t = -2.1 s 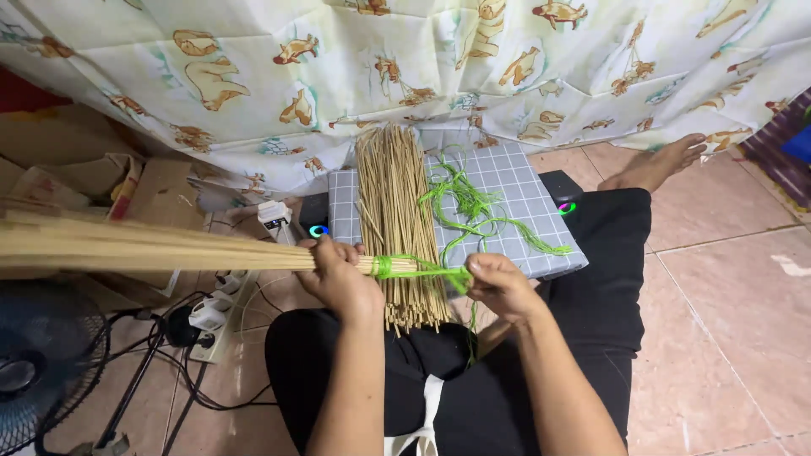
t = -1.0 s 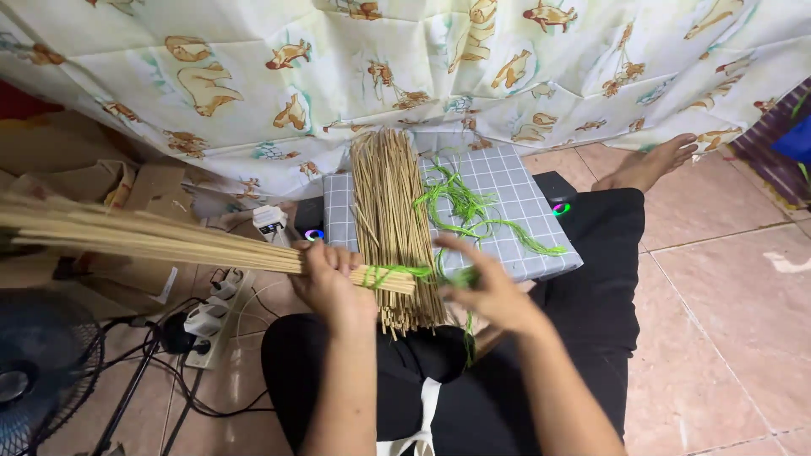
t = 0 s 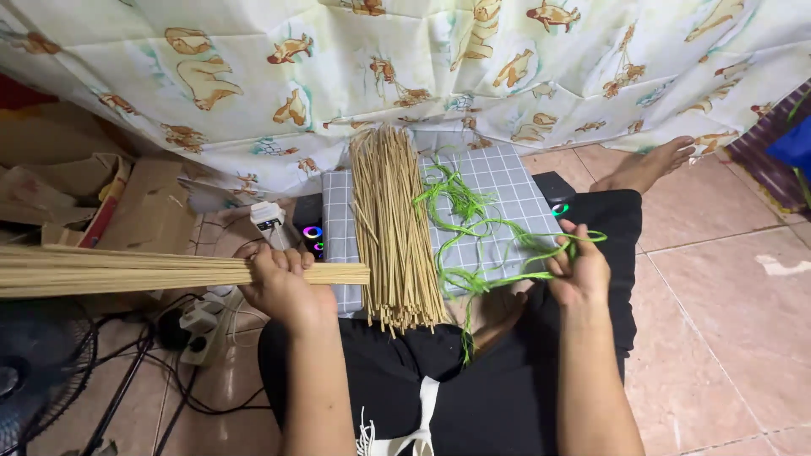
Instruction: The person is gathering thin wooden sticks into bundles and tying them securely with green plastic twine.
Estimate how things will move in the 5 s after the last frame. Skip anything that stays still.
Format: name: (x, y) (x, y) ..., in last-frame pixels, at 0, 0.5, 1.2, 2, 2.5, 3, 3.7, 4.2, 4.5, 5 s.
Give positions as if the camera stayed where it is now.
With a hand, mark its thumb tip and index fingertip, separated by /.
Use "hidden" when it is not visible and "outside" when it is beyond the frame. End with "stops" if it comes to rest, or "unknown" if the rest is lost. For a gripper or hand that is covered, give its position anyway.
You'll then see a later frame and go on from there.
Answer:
bundle of thin wooden sticks: (184, 271) (252, 215) (387, 219) (349, 215) (355, 221) stops
green plastic twine: (520, 272) (507, 189) (470, 213) (470, 213) (470, 213) hidden hidden hidden hidden hidden
left hand: (262, 244)/(261, 259) (383, 267)/(375, 263) (431, 268)/(432, 266) (357, 245)/(329, 226) (368, 254)/(352, 255) (360, 247)/(351, 233) (368, 252)/(348, 237) stops
right hand: (586, 224)/(566, 222) (566, 114)/(544, 117) (435, 297)/(458, 256) (441, 320)/(445, 277) (450, 308)/(452, 278) (474, 290)/(471, 274) (485, 283)/(493, 262) (484, 283)/(492, 260) (496, 261)/(498, 247) (467, 340)/(452, 319)

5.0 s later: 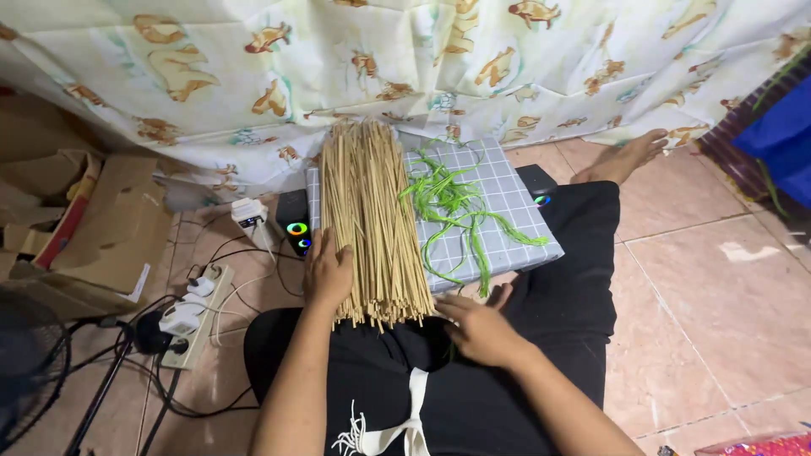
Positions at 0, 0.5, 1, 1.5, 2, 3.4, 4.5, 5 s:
right hand: (450, 330)/(436, 310) (436, 327)/(431, 285) (469, 278)/(484, 273) (459, 275)/(472, 268) (460, 288)/(472, 279) (434, 321)/(431, 281) (424, 328)/(431, 318) (421, 321)/(422, 283)

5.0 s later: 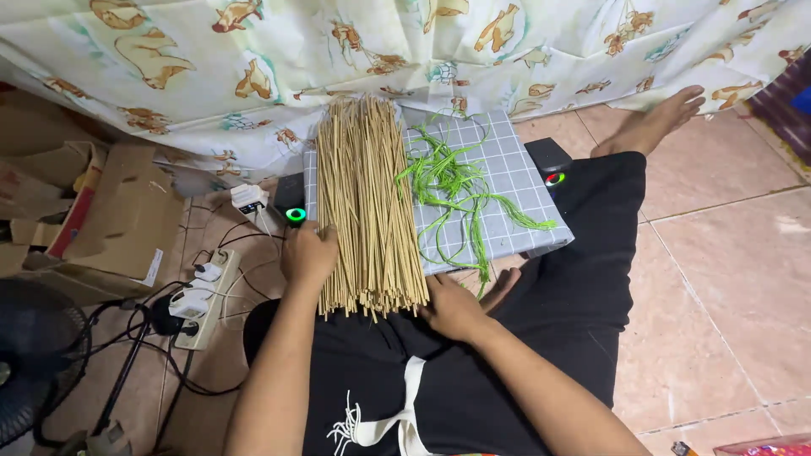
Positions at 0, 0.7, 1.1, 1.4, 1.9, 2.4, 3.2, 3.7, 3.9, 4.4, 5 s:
bundle of thin wooden sticks: (333, 203) (333, 203) (335, 197) (330, 201) (322, 202) (323, 200) (332, 214) (401, 159) (525, 182) (182, 94) (301, 120)
left hand: (333, 228)/(320, 229) (341, 231)/(326, 227) (339, 218)/(323, 215) (345, 220)/(316, 213) (332, 220)/(336, 223) (336, 212)/(331, 218) (347, 212)/(351, 229) (396, 285)/(395, 281) (421, 334)/(427, 326) (292, 184)/(289, 184) (328, 210)/(326, 225)
right hand: (423, 312)/(425, 271) (418, 322)/(421, 296) (426, 327)/(429, 304) (424, 328)/(428, 302) (427, 332)/(428, 307) (428, 334)/(425, 308) (428, 336)/(427, 312) (421, 322)/(435, 256) (405, 261)/(413, 228) (468, 181)/(461, 172) (375, 257)/(390, 221)

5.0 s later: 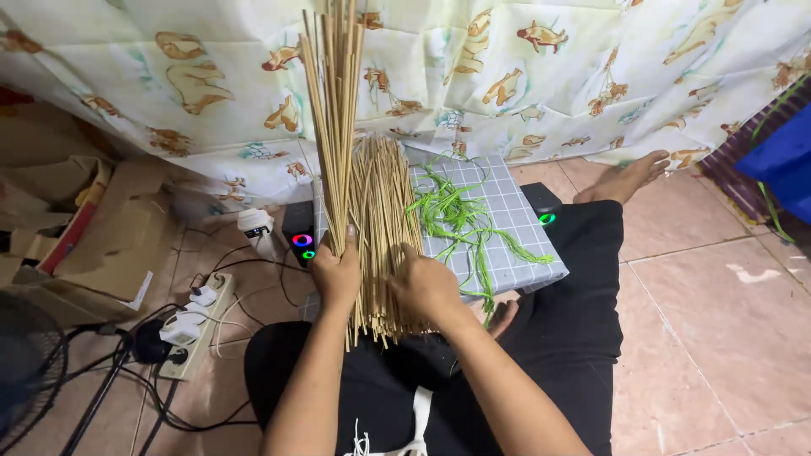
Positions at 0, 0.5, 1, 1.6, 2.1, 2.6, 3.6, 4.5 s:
bundle of thin wooden sticks: (335, 152) (333, 147) (327, 146) (322, 142) (292, 126) (304, 159) (251, 163) (304, 148)
few thin wooden sticks: hidden hidden (407, 240) (414, 217) (432, 220) (348, 141) hidden hidden
left hand: (349, 234)/(345, 248) (350, 232)/(341, 253) (346, 235)/(340, 241) (349, 233)/(341, 238) (345, 224)/(353, 240) (386, 229)/(416, 225) (408, 239)/(411, 231) (350, 236)/(347, 235)
right hand: (393, 280)/(406, 248) (399, 277)/(412, 244) (403, 272)/(420, 239) (432, 259)/(434, 244) (488, 287)/(478, 264) (424, 279)/(420, 249) (467, 254)/(418, 257) (416, 283)/(419, 279)

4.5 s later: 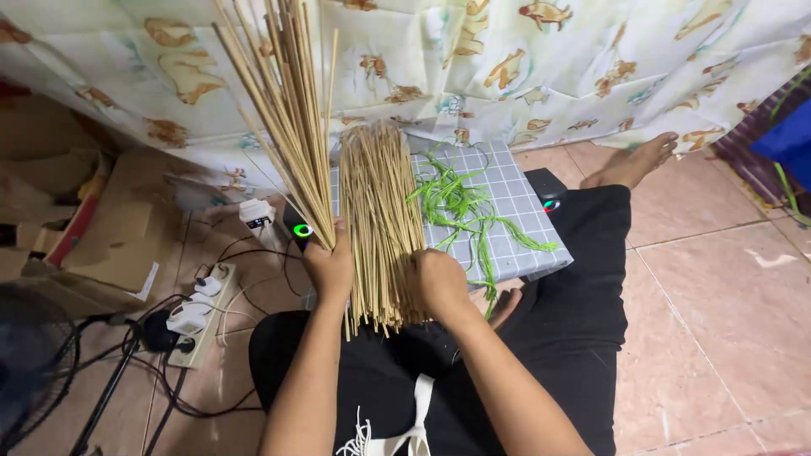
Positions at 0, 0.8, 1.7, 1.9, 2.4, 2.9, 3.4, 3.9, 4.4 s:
bundle of thin wooden sticks: (294, 139) (282, 130) (267, 156) (284, 159) (248, 158) (238, 168) (242, 169) (237, 179) (220, 162)
few thin wooden sticks: (405, 234) (405, 199) (294, 172) hidden hidden hidden hidden hidden hidden
left hand: (344, 226)/(342, 225) (333, 231)/(335, 229) (360, 224)/(392, 222) (348, 246)/(389, 234) (370, 212)/(376, 219) (358, 209)/(364, 215) (373, 220)/(381, 224) (365, 215)/(369, 222) (357, 222)/(381, 234)
right hand: (413, 272)/(416, 267) (438, 244)/(436, 244) (415, 272)/(402, 266) (414, 272)/(401, 289) (443, 264)/(410, 252) (459, 288)/(420, 255) (451, 248)/(441, 241) (411, 276)/(412, 274) (464, 239)/(429, 255)

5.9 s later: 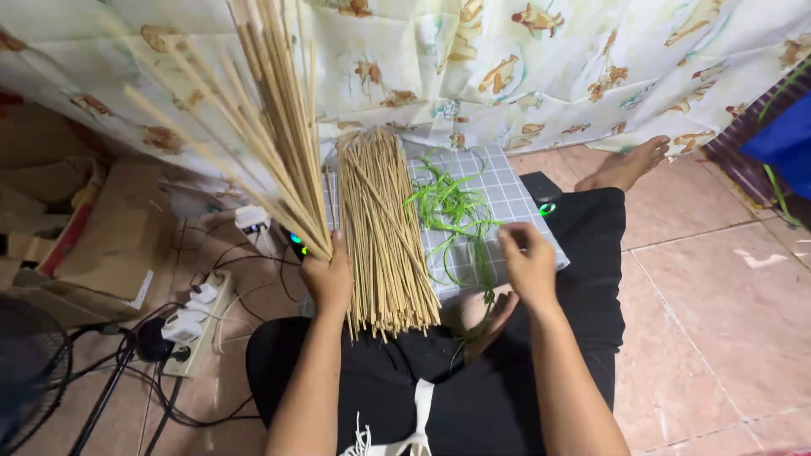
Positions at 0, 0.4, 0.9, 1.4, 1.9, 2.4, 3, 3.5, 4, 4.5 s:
bundle of thin wooden sticks: (286, 146) (286, 142) (353, 126) (316, 131) (237, 138) (176, 151) (294, 143) (238, 145) (277, 167) (290, 154)
long green plastic twine strand: (459, 209) (462, 213) (443, 167) (418, 173) (411, 167) (464, 165) (451, 305) (551, 367) (533, 355) (491, 341)
left hand: (338, 238)/(339, 245) (340, 237)/(339, 244) (407, 187)/(396, 186) (355, 187)/(354, 205) (306, 203)/(312, 225) (262, 215)/(269, 217) (353, 231)/(354, 221) (347, 204)/(351, 195) (409, 233)/(411, 236) (396, 234)/(413, 277)
right hand: (500, 235)/(503, 228) (468, 223)/(465, 221) (463, 152)/(459, 149) (469, 163)/(471, 163) (498, 132)/(485, 117) (626, 115)/(638, 104) (546, 327)/(558, 260) (442, 238)/(429, 232) (466, 250)/(409, 248) (413, 304)/(417, 301)

